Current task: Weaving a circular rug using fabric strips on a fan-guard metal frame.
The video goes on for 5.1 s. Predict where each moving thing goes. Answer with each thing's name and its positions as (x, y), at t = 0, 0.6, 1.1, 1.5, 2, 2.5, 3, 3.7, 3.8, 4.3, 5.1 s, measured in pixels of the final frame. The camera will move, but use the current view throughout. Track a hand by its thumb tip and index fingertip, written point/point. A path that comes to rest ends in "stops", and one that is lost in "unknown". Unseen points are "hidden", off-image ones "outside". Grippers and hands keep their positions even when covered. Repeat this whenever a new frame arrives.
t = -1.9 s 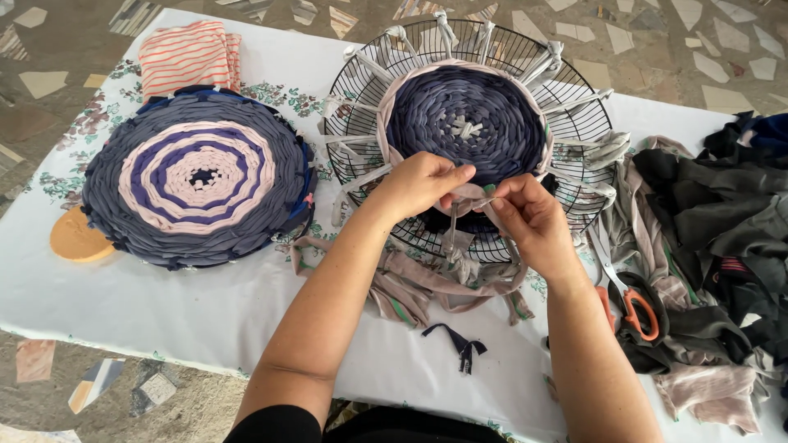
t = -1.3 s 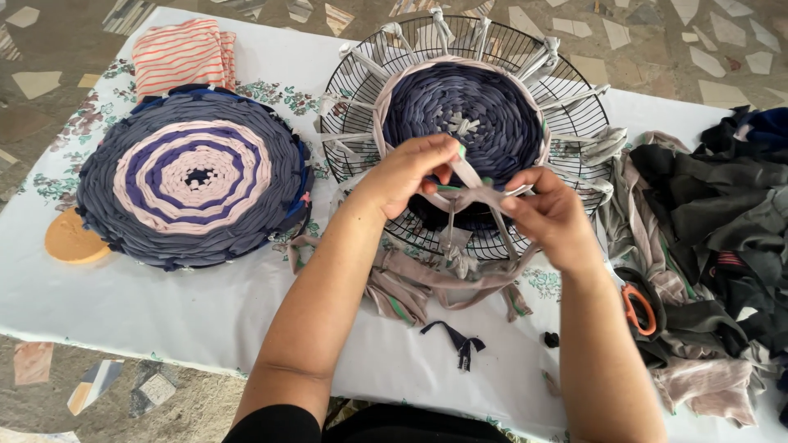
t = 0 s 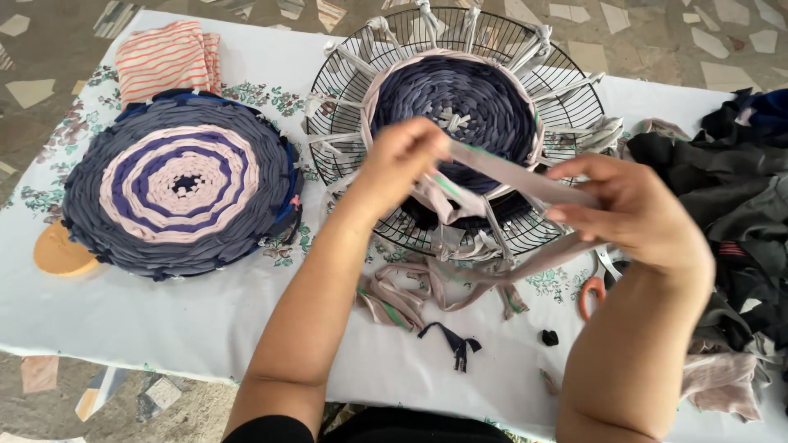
long pink-grey fabric strip with green marks: (529, 187) (523, 175) (507, 235) (525, 164) (508, 163) (480, 158) (462, 159) (472, 196) stops
left hand: (444, 150)/(446, 157) (465, 168)/(463, 176) (512, 194)/(505, 200) (451, 150)/(449, 151) (433, 140)/(428, 144) (424, 130)/(423, 138) (509, 190)/(505, 195) (466, 149)/(470, 154) (469, 151)/(476, 158) (471, 151)/(479, 154) (469, 154)/(481, 152)
right hand: (565, 218)/(553, 180) (574, 190)/(574, 158) (530, 199)/(524, 167) (627, 156)/(622, 144) (641, 169)/(648, 151) (611, 187)/(601, 169) (576, 187)/(564, 172) (633, 153)/(641, 155) (553, 164)/(555, 161) (501, 171)/(499, 173) (494, 155)/(500, 150)

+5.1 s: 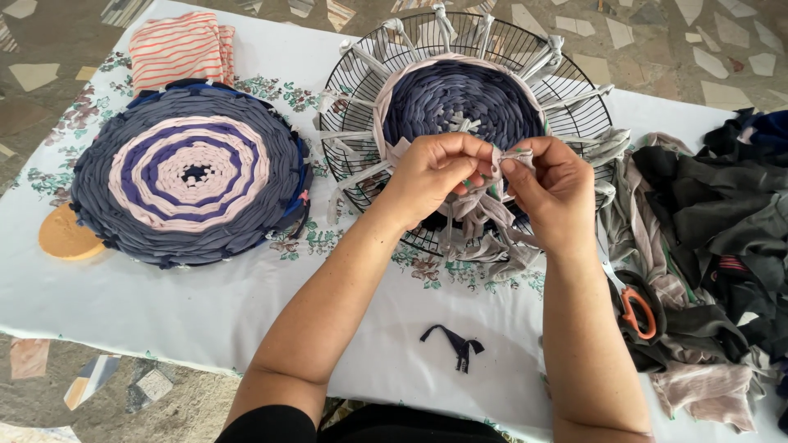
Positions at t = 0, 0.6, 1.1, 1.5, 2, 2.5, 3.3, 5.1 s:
long pink-grey fabric strip with green marks: (486, 203) (491, 206) (494, 209) (484, 193) (507, 170) (504, 210) (504, 199) (586, 182)
left hand: (481, 160)/(493, 159) (497, 170)/(490, 161) (491, 176)/(483, 171) (468, 134)/(461, 136) (477, 143)/(479, 137) (525, 209)/(524, 213) (492, 163)/(487, 169) (469, 151)/(457, 151)
right hand: (506, 162)/(513, 158) (498, 169)/(516, 159) (505, 164)/(510, 159) (510, 174)/(516, 172) (492, 212)/(495, 181) outside/(741, 215) (633, 217)/(644, 182) outside/(771, 203)

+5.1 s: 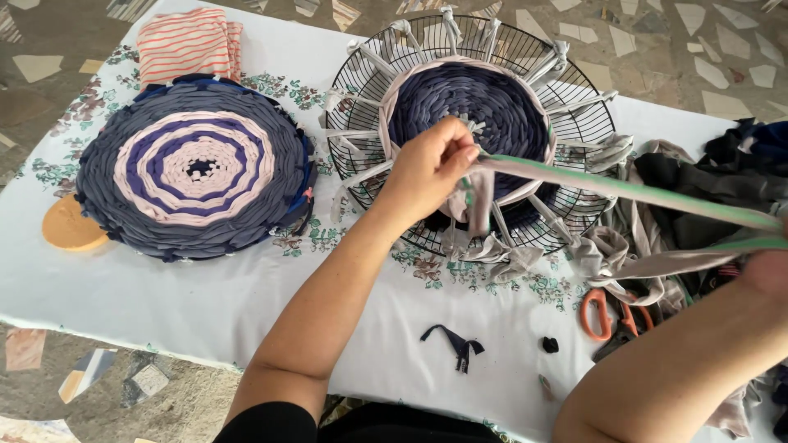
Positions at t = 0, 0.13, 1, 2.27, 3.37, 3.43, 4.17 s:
long pink-grey fabric strip with green marks: (591, 187) (592, 193) (611, 214) (596, 254) (553, 255) (557, 254) (565, 263)
left hand: (477, 154)/(465, 153) (478, 149)/(470, 152) (495, 168)/(485, 166) (509, 187)/(498, 186) (516, 186)/(505, 183) (516, 188)/(505, 185) (533, 212)/(542, 199)

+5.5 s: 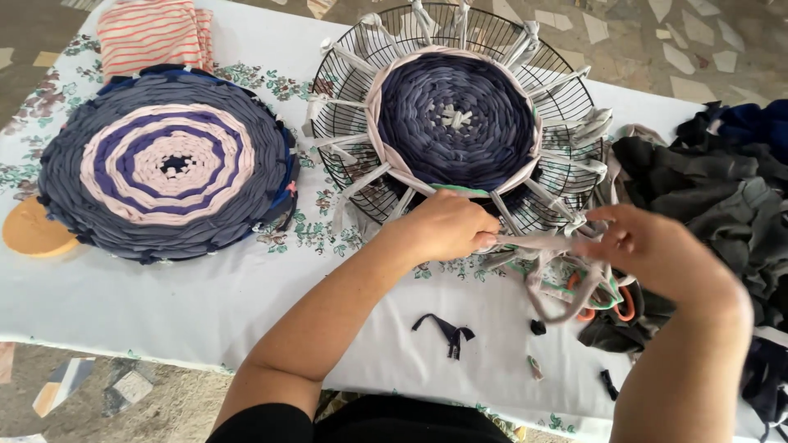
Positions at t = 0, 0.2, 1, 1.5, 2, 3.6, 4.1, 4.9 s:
long pink-grey fabric strip with green marks: (560, 265) (542, 266) (538, 293) (548, 147) (460, 220) (560, 210) (545, 201) (516, 181)
left hand: (492, 242)/(481, 241) (470, 238)/(463, 240) (454, 219)/(455, 218) (487, 154)/(500, 93) (461, 191)/(469, 188) (406, 258)/(405, 234) (357, 191)/(351, 188) (515, 203)/(529, 129)
right hand: (585, 242)/(588, 220) (545, 283)/(586, 227) (571, 299)/(565, 286) (595, 172)/(582, 139) (481, 235)/(490, 220) (579, 193)/(574, 172) unknown

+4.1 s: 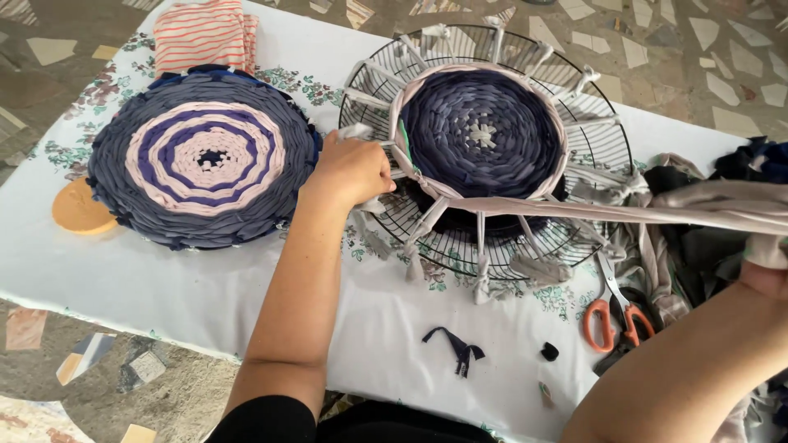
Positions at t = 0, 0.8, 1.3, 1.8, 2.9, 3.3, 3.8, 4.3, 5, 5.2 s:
long pink-grey fabric strip with green marks: (583, 215) (555, 194) (491, 239) (535, 235) (678, 197) (668, 189) (533, 200) (489, 232) (552, 225) (656, 193)
left hand: (390, 192)/(384, 189) (553, 215)/(576, 142) (482, 229)/(485, 215) (466, 206)/(462, 192) (408, 182)/(390, 178) (460, 170)/(459, 147) (534, 224)/(538, 178) (483, 227)/(476, 210) (456, 236)/(473, 176) (433, 240)/(455, 152)

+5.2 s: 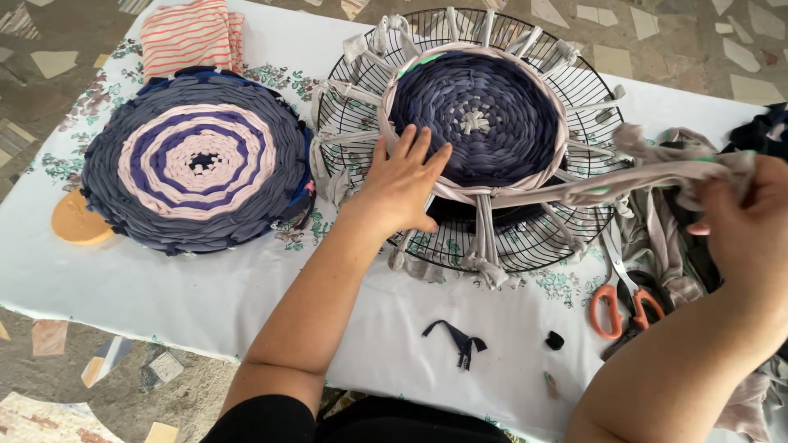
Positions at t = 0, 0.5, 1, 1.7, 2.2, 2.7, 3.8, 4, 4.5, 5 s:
wire fan-guard loom with partly woven rug: (473, 126) (468, 128) (465, 126) (465, 126) (464, 127) stops
long pink-grey fabric strip with green marks: (659, 172) (656, 200) (552, 221) (487, 231) (571, 194) (694, 195) (563, 212) (510, 232) (506, 218) (607, 184)
left hand: (430, 234)/(446, 143) (376, 198)/(387, 125) (513, 227)/(517, 191) (481, 227)/(482, 227) (454, 245)/(456, 221) (395, 202)/(413, 173) (533, 248)/(555, 238) (487, 227)/(486, 230) (487, 245)/(482, 241) (522, 276)/(551, 251)
right hand: (699, 188)/(696, 180) (716, 205)/(704, 199) (584, 227)/(571, 206) (495, 242)/(485, 224) (581, 205)/(596, 175) (729, 196)/(739, 185) (562, 229)/(573, 172) (541, 223)/(536, 204) (512, 233)/(504, 196) (628, 203)/(633, 179)

